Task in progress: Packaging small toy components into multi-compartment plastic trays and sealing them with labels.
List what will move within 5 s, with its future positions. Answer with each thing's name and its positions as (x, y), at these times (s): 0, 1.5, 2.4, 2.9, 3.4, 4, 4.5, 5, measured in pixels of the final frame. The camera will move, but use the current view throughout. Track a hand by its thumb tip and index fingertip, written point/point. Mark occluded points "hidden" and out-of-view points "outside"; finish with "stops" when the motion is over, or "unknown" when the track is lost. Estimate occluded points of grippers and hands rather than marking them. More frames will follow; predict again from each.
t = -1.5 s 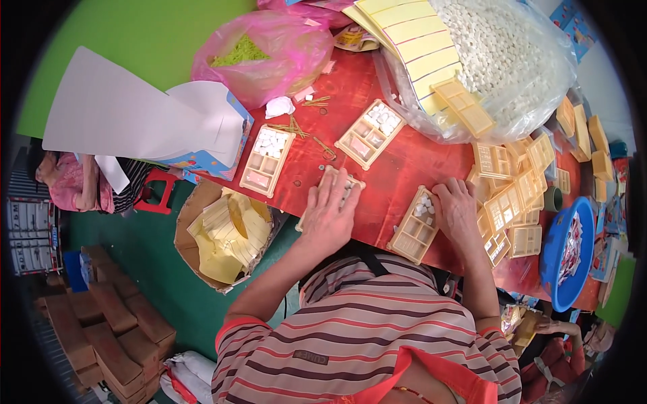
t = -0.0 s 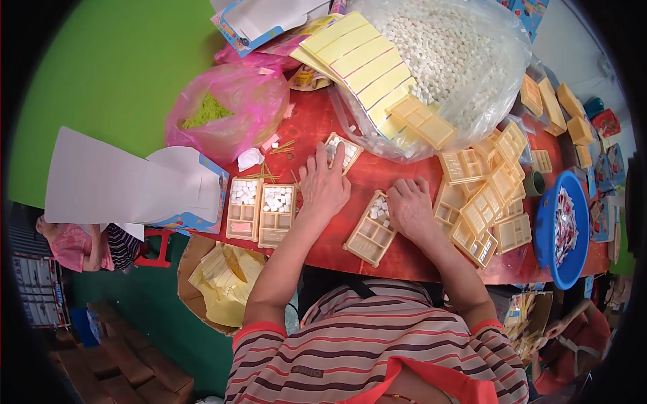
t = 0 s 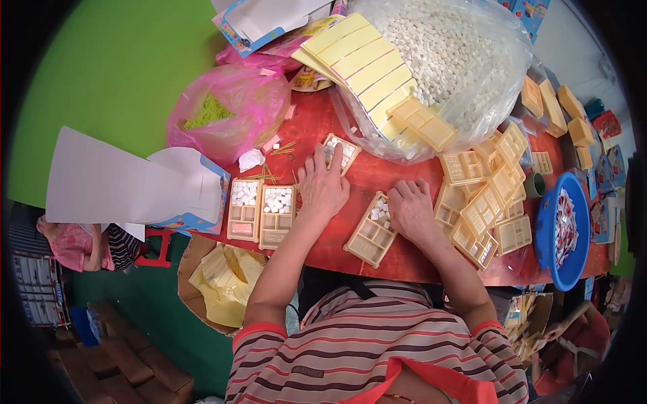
beige compartment tray with white and pink pieces: (335, 164) (306, 145) stops
beige compartment tray with white pieces: (373, 229) (368, 205) (371, 201) (371, 203) (371, 203) (367, 201) (367, 200) (379, 201)
left hand: (339, 178)/(336, 144) (372, 223)/(367, 194) (367, 208)/(356, 177) (398, 132)/(401, 109) (432, 100)/(431, 95) (375, 181)/(373, 170) (355, 186)/(359, 168) (359, 201)/(362, 181)
right hand: (392, 201)/(393, 199) (411, 130)/(410, 122) (381, 179)/(382, 176) (438, 104)/(437, 101) (440, 110)/(441, 102) (390, 195)/(387, 177) (384, 199)/(379, 179) (366, 221)/(375, 179)

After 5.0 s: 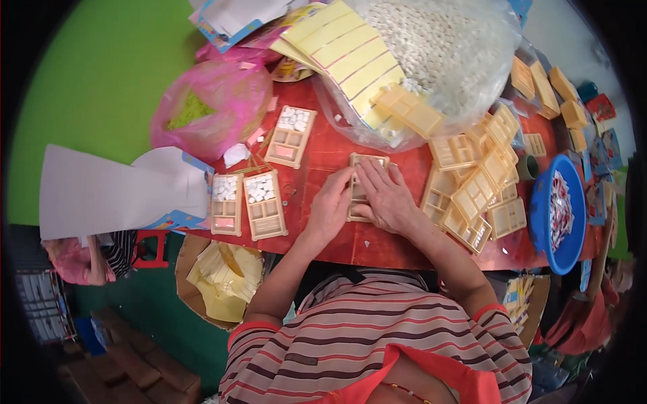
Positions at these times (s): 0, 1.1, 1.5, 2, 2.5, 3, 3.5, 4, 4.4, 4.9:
left hand: (346, 190)/(348, 169) (286, 139)/(284, 139) (367, 182)/(368, 173) (346, 126)/(341, 117) (342, 134)/(340, 131) (340, 126)/(339, 114) (361, 142)/(356, 127) (352, 130)/(352, 127) (343, 138)/(345, 131) (353, 169)/(358, 154)
right hand: (355, 209)/(361, 166) (337, 127)/(336, 122) (358, 118)/(358, 116) (374, 124)/(373, 120) (373, 141)/(375, 136) (368, 169)/(361, 154) (373, 163)/(368, 154) (375, 161)/(368, 151) (379, 162)/(371, 148) (386, 179)/(381, 165)

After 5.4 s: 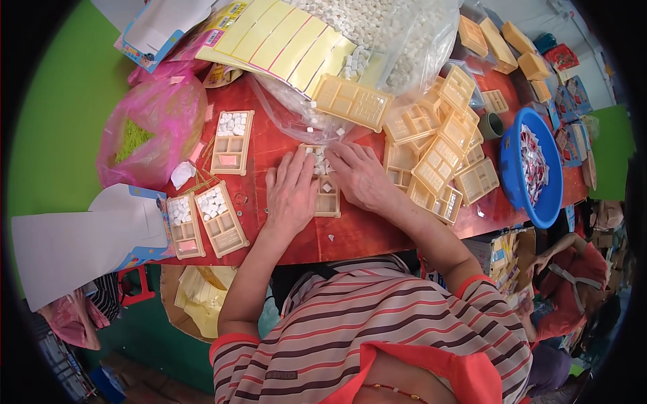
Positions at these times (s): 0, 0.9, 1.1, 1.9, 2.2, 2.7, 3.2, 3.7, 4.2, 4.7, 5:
small white cube: hidden hidden hidden (296, 175) (296, 175) (296, 175) (296, 175) (248, 168) (206, 163) (208, 172) (199, 181)
left hand: (316, 184)/(311, 156) (296, 191)/(291, 164) (232, 176)/(231, 170) (207, 176)/(209, 172) (211, 177)/(213, 173) (229, 189)/(234, 184) (311, 204)/(314, 192) (282, 177)/(281, 172) (206, 169)/(203, 165) (205, 176)/(202, 172) (197, 186)/(194, 184)
right hand: (337, 176)/(328, 154) (326, 203)/(317, 168) (328, 197)/(320, 167) (327, 190)/(316, 170) (329, 188)/(319, 169) (336, 184)/(329, 166) (332, 182)/(316, 165) (329, 167)/(317, 158) (281, 118)/(276, 111) (212, 149)/(210, 146) (206, 152)/(207, 150)

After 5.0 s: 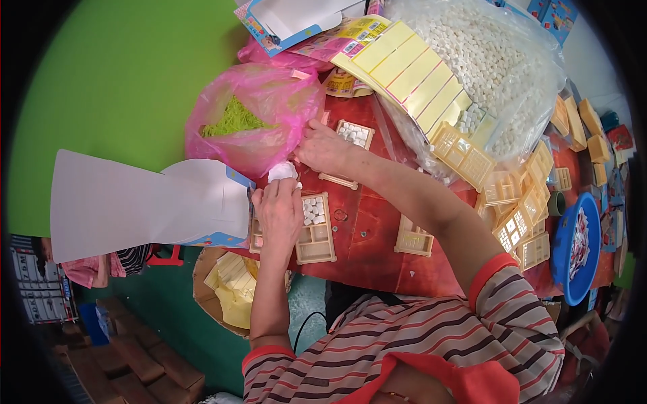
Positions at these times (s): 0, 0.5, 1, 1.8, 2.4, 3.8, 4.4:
beige compartment tray with white pieces: (416, 228) (416, 228) (416, 228) (416, 228) (416, 228) (394, 247) (392, 247)
small pink packet: (295, 158) (353, 194) (430, 247) (427, 264) (423, 281) stops
small white cube: (299, 185) (350, 227) (399, 255) (461, 245) hidden hidden hidden
left hand: (296, 189)/(293, 186) (346, 232)/(346, 225) (393, 259)/(395, 253) (453, 246)/(457, 243) (470, 222)/(474, 217) (381, 279)/(385, 267) (389, 247)/(384, 218)
right hand: (305, 156)/(307, 154) (345, 161)/(349, 157) (419, 237)/(425, 237) (456, 268)/(459, 259) (468, 261)/(471, 253) (437, 206)/(438, 197) (441, 199)/(443, 194)

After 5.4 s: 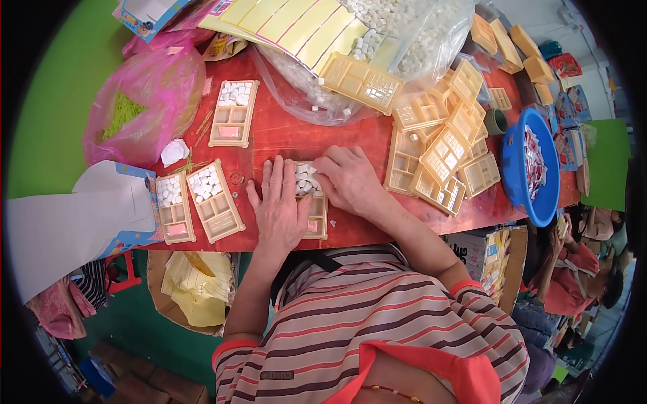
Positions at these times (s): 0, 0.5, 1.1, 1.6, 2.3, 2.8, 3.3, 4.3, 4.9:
beige compartment tray with white pieces: (308, 200) (303, 194) (301, 196) (269, 196) (255, 200) stops
beige compartment tray: (446, 154) (446, 154) (446, 154) (446, 154) (446, 154) (443, 153) (450, 144) (331, 104) (342, 29)
left hand: (308, 195)/(286, 161) (306, 215)/(275, 177) (289, 214)/(271, 183) (242, 224)/(241, 194) (247, 232)/(246, 209) (409, 173)/(410, 141) (431, 177)/(443, 162) (317, 111)/(314, 82) (331, 26)/(324, 6)
right hand: (319, 177)/(317, 167) (300, 232)/(297, 172) (295, 226)/(286, 171) (270, 226)/(254, 174) (261, 218)/(249, 178) (441, 167)/(459, 146) (445, 170)/(453, 148) (359, 48)/(363, 25) (350, 14)/(352, 7)

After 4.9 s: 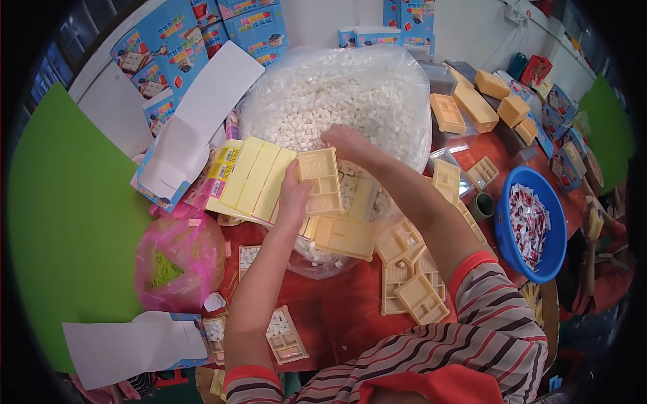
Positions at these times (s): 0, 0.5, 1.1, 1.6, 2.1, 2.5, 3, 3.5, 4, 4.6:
beige compartment tray: (319, 182) (335, 178) (336, 225) (330, 320) (321, 323) (319, 318) stops
left hand: (309, 184)/(300, 159) (325, 173)/(316, 156) (325, 225)/(317, 202) (323, 321)/(311, 298) (323, 337)/(308, 316) (337, 323)/(311, 300) (331, 324)/(310, 302) (313, 316)/(291, 293) (322, 328)/(303, 307) (314, 329)/(296, 309)
right hand: (327, 153)/(327, 142) (326, 160)/(319, 151) (338, 184)/(329, 177) (330, 292)/(319, 284) (321, 291)/(312, 285) (335, 308)/(322, 296) (347, 262)/(349, 261) (326, 298)/(327, 295) (352, 175)/(352, 173) (319, 246)/(317, 245)

